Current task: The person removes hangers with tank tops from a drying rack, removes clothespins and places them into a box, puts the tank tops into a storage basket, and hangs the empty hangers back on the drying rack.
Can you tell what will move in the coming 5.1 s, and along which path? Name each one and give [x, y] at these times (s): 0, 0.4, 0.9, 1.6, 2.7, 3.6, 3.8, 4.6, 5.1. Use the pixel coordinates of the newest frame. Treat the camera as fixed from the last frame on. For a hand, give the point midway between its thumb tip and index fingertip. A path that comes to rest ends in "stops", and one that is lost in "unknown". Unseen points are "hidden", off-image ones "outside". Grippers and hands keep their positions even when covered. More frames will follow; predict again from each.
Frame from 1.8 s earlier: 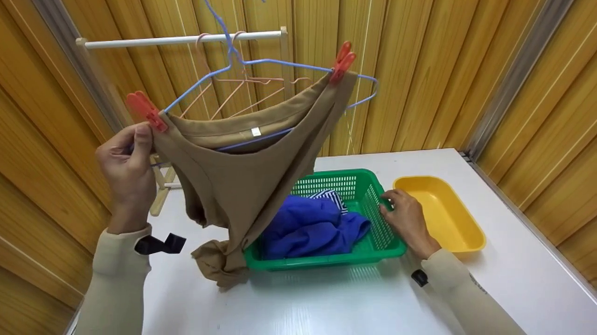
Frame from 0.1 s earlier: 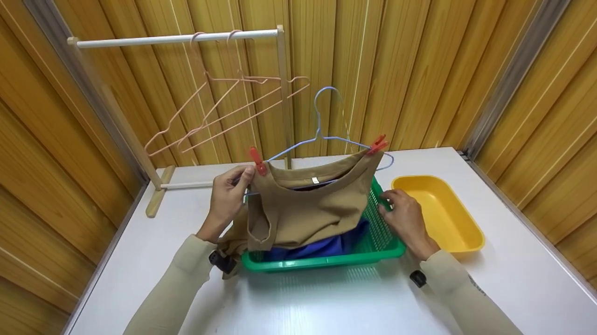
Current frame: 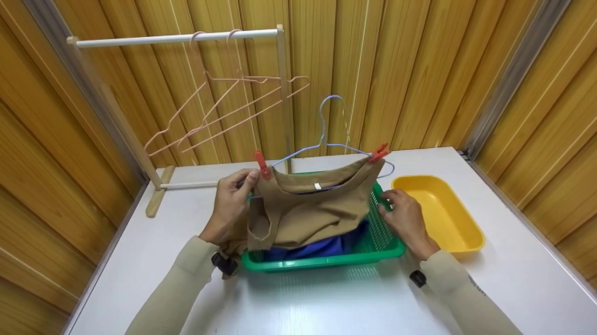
blue wire hanger: [323, 156] [328, 169] [321, 177] stops
red clothespin: [380, 154] [380, 170] [376, 175] [374, 176] [372, 173] [384, 169] [402, 169] [427, 214] [442, 227]
red clothespin: [262, 166] [269, 174] [263, 187] [263, 193] stops
left hand: [264, 176] [271, 184] [267, 197] [265, 204] stops
right hand: [385, 203] [384, 203] [384, 202] [385, 203] [382, 174] [395, 172] [411, 170] [430, 216] [426, 201]

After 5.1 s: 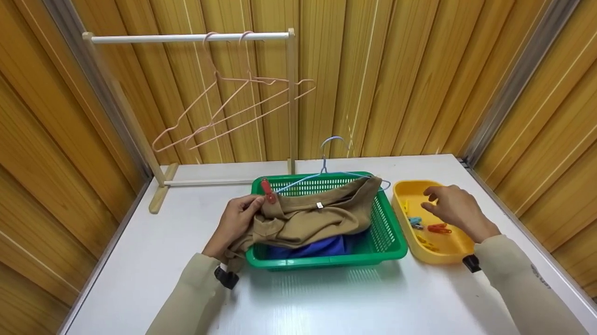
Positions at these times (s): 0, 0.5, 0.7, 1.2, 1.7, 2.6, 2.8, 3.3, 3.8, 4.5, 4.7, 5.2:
blue wire hanger: [323, 179] [324, 179] [324, 179] [312, 177] [323, 178] [325, 179] [324, 179] [335, 174] [324, 180] stops
red clothespin: [268, 192] [268, 191] [268, 191] [269, 191] [266, 185] [268, 190] [272, 188] [280, 159] [354, 141] [426, 163] [430, 171] [427, 192]
right hand: [427, 205] [395, 189] [370, 192] [308, 185] [264, 183] [267, 191] [268, 184] [275, 163] [349, 146] [421, 164] [426, 173] [423, 198]

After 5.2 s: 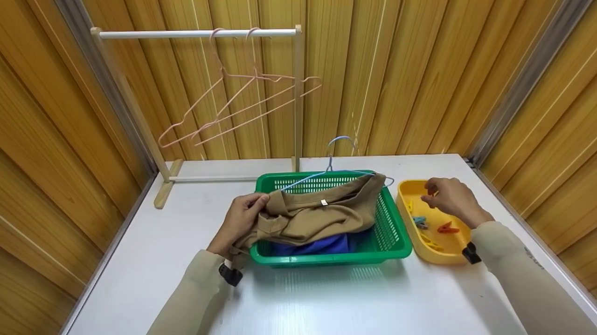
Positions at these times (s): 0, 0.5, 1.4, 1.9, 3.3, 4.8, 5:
red clothespin: [432, 191] [428, 202] [416, 213] stops
right hand: [428, 197] [425, 207] [427, 195] [412, 182] [383, 178] [397, 190] [396, 188]

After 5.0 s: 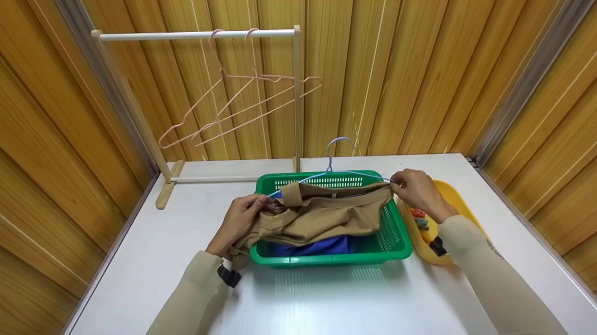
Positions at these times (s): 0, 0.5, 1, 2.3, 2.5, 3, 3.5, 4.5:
tan tank top: [312, 217] [312, 217] [312, 218] [313, 218] [313, 218] [313, 217] [299, 217] [293, 220]
left hand: [275, 203] [275, 203] [275, 202] [299, 190] [298, 190] [292, 188] [264, 184] [241, 214]

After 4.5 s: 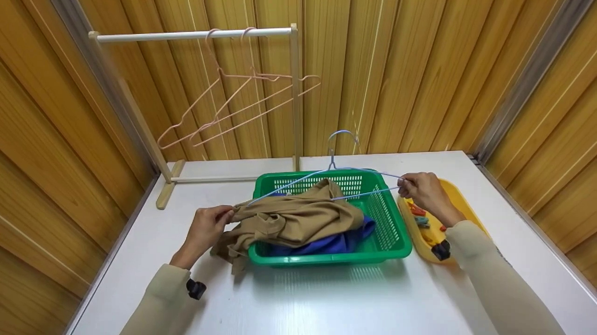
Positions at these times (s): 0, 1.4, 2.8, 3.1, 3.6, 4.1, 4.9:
blue wire hanger: [330, 177] [325, 174] [247, 136] [214, 123] [141, 105] [89, 100] [142, 88]
left hand: [240, 214] [252, 202] [172, 183] [135, 182] [67, 187] [30, 194] [81, 157]
right hand: [405, 188] [395, 190] [390, 201] stops

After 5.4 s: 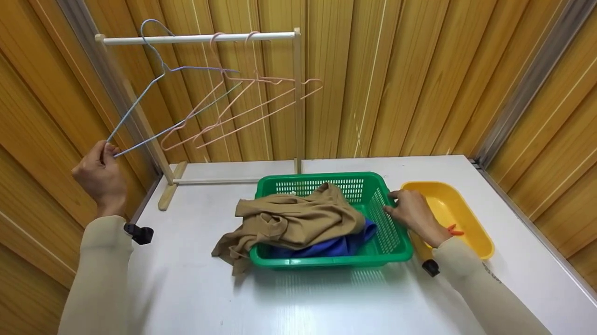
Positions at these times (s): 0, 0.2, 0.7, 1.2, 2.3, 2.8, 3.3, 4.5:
blue wire hanger: [172, 86] [179, 84] [192, 88] [200, 95] stops
left hand: [115, 144] [121, 142] [133, 140] [143, 146] [246, 200] [254, 213] [282, 192] [250, 226]

